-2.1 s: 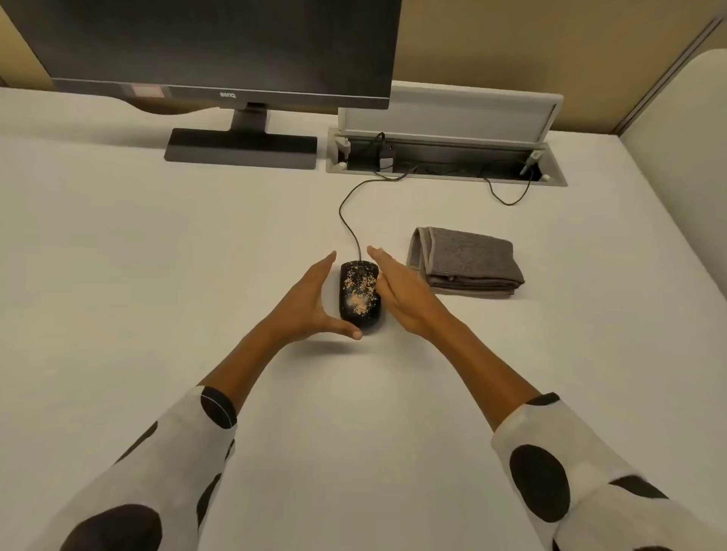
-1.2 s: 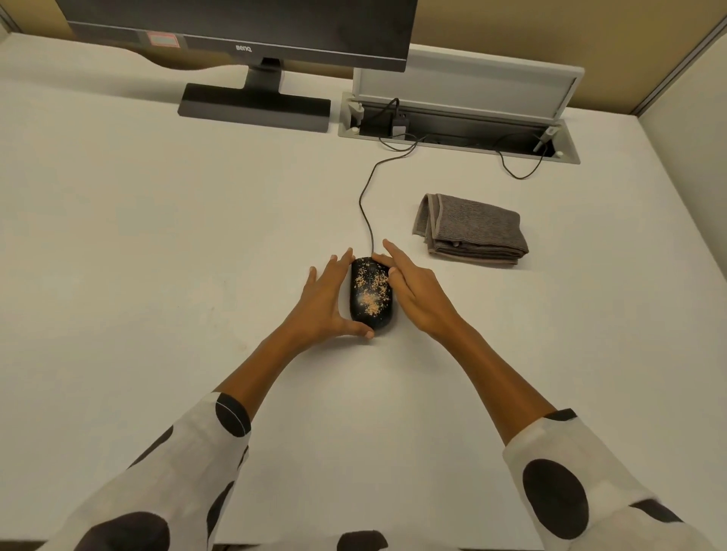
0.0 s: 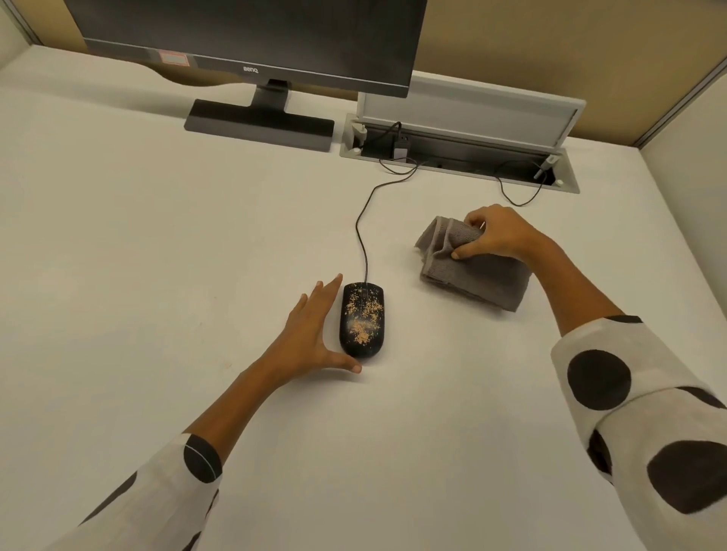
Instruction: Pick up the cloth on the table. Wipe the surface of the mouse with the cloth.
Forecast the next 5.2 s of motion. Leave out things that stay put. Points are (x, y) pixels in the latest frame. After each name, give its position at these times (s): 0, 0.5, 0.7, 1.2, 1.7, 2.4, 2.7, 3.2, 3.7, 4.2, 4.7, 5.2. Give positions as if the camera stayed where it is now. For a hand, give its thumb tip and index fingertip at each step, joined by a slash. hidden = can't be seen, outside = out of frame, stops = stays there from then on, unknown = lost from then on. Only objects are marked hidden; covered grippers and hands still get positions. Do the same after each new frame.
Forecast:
grey cloth: (473, 265) (433, 300) (417, 302) (415, 297) (427, 299) (426, 303) (421, 299) (422, 299) (424, 302) (428, 342) (414, 365) (415, 367)
left hand: (367, 368)/(343, 275) (362, 379)/(346, 280) (359, 378)/(342, 280) (378, 375)/(347, 277) (380, 367)/(347, 278) stops
right hand: (451, 253)/(459, 237) (407, 286)/(415, 270) (404, 289)/(409, 264) (387, 293)/(383, 274) (381, 286)/(382, 285) (380, 295)/(376, 287) (376, 291)/(370, 281) (383, 298)/(377, 288) (393, 309)/(383, 292) (383, 309)/(371, 296) (379, 315)/(371, 298) (382, 313)/(376, 290)

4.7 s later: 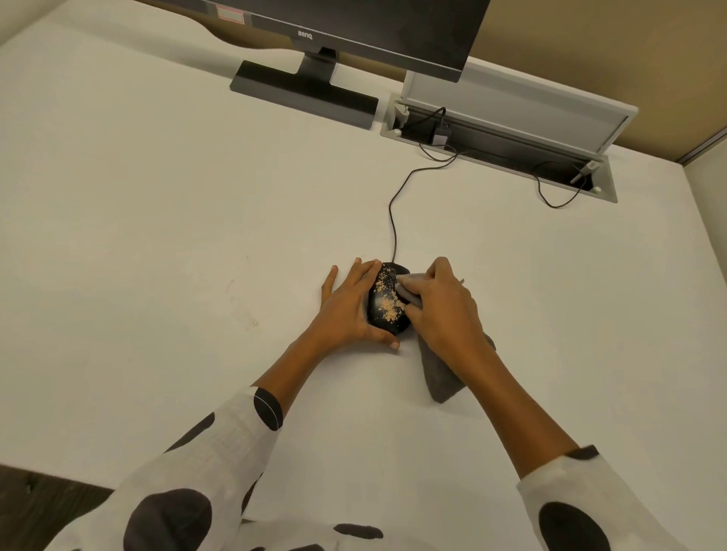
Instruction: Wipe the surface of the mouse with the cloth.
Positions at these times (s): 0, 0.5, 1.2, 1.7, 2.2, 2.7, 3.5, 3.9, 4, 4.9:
grey cloth: (438, 347) (439, 348) (440, 334) (442, 357) (438, 339) (436, 324) (435, 324) (445, 371) (441, 349) (428, 368)
right hand: (408, 295)/(401, 277) (410, 294)/(406, 270) (409, 280)/(405, 260) (414, 311)/(400, 282) (411, 287)/(400, 267) (413, 277)/(402, 262) (414, 278)/(407, 261) (417, 310)/(405, 288) (415, 294)/(404, 274) (408, 308)/(403, 282)

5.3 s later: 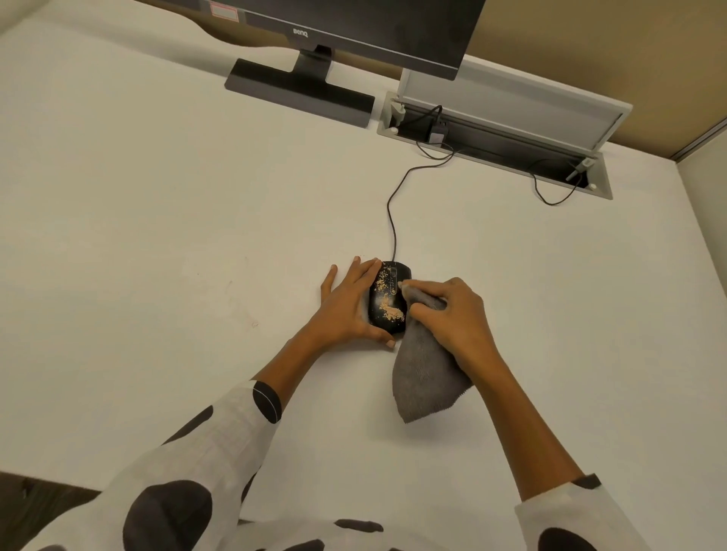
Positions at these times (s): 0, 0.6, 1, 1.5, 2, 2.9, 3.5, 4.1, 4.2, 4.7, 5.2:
grey cloth: (426, 361) (424, 367) (437, 346) (446, 345) (440, 329) (443, 305) (455, 357) (475, 333) (476, 336) (446, 292) (446, 322)
right hand: (409, 301)/(404, 277) (395, 312)/(395, 287) (416, 291)/(409, 267) (422, 293)/(408, 277) (414, 286)/(397, 268) (412, 271)/(404, 252) (429, 321)/(413, 284) (472, 289)/(480, 290) (464, 306)/(476, 299) (423, 273)/(420, 249) (436, 306)/(435, 280)

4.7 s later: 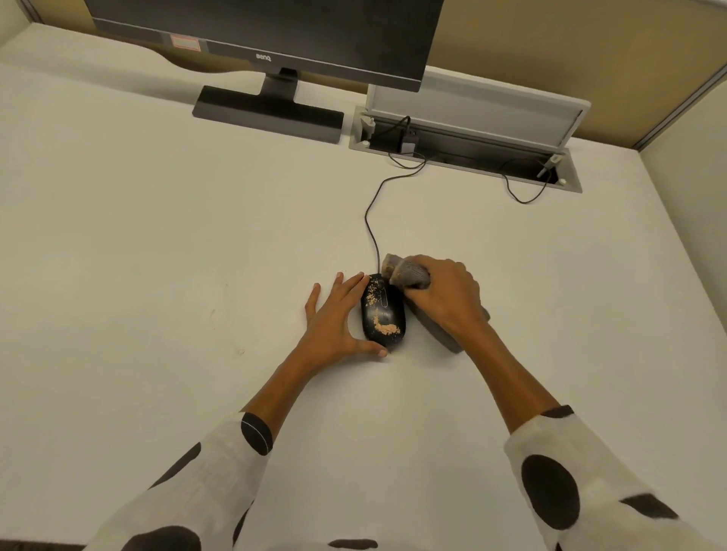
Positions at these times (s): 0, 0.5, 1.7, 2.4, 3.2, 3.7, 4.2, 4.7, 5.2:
grey cloth: (429, 301) (432, 330) (434, 327) (450, 323) (434, 345) (427, 286) (435, 313) (446, 301) (428, 301)
right hand: (405, 284)/(400, 261) (420, 316)/(417, 290) (416, 291)/(422, 277) (431, 305)/(418, 275) (416, 347)/(392, 315) (406, 268)/(394, 250) (419, 308)/(403, 289) (433, 292)/(413, 269) (424, 301)/(398, 291)

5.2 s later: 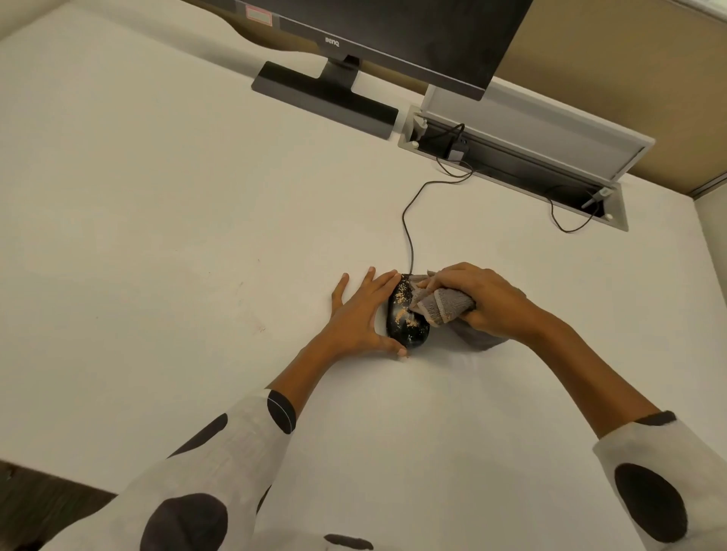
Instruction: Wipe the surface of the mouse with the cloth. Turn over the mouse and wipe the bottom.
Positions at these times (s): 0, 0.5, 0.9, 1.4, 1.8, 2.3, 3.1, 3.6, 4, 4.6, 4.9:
grey cloth: (457, 312) (466, 319) (461, 324) (442, 385) (471, 330) (445, 359) (458, 312) (447, 378) (487, 379) (494, 376) (499, 365)
left hand: (411, 352)/(399, 271) (410, 352)/(400, 272) (411, 352)/(399, 271) (409, 343)/(398, 271) (411, 348)/(398, 271) (410, 346)/(397, 270) (412, 350)/(399, 271) (404, 346)/(394, 273) (378, 322)/(379, 300) (372, 308)/(436, 282) (383, 316)/(433, 298)
right hand: (453, 312)/(427, 297) (449, 314)/(436, 293) (443, 323)/(433, 302) (419, 404)/(406, 382) (463, 309)/(458, 287) (429, 365)/(430, 339) (441, 297)/(434, 279) (429, 382)/(425, 350) (485, 365)/(485, 338) (494, 357)/(501, 333) (505, 338)/(507, 317)

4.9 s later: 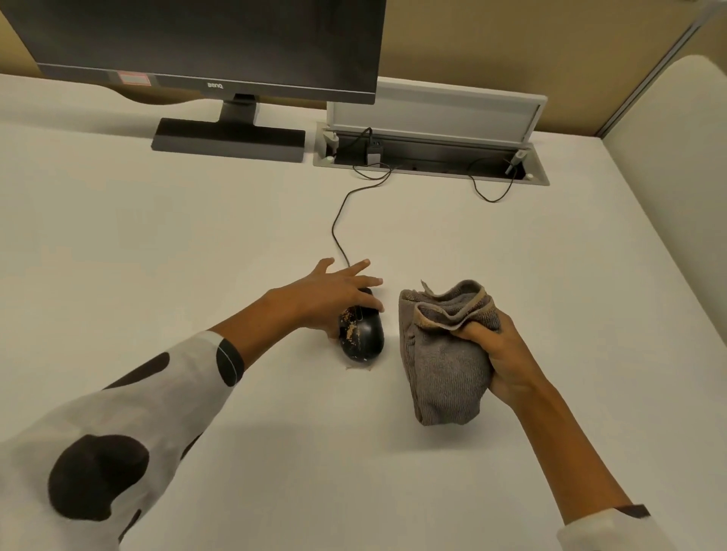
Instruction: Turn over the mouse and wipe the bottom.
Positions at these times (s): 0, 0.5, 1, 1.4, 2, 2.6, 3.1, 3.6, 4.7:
black wired mouse: (361, 329) (368, 312) (357, 312) (349, 307) (361, 308) (348, 304) (344, 312) (333, 301) (349, 290)
grey cloth: (448, 353) (445, 291) (405, 307) (408, 336) (430, 298) (332, 254) (360, 285) (395, 313) (379, 330)
left hand: (335, 337)/(379, 303) (373, 336)/(364, 286) (376, 334)/(362, 291) (367, 319)/(361, 286) (358, 333)/(348, 270) (344, 327)/(329, 277) (346, 325)/(323, 261) (347, 320)/(330, 271) (340, 319)/(323, 281)
right hand: (447, 325)/(442, 305) (435, 256)/(452, 237) (379, 320)/(384, 282) (394, 370)/(378, 311) (424, 288)/(418, 272) (343, 281)/(322, 238) (378, 308)/(344, 294) (387, 346)/(365, 303) (350, 351)/(348, 302)

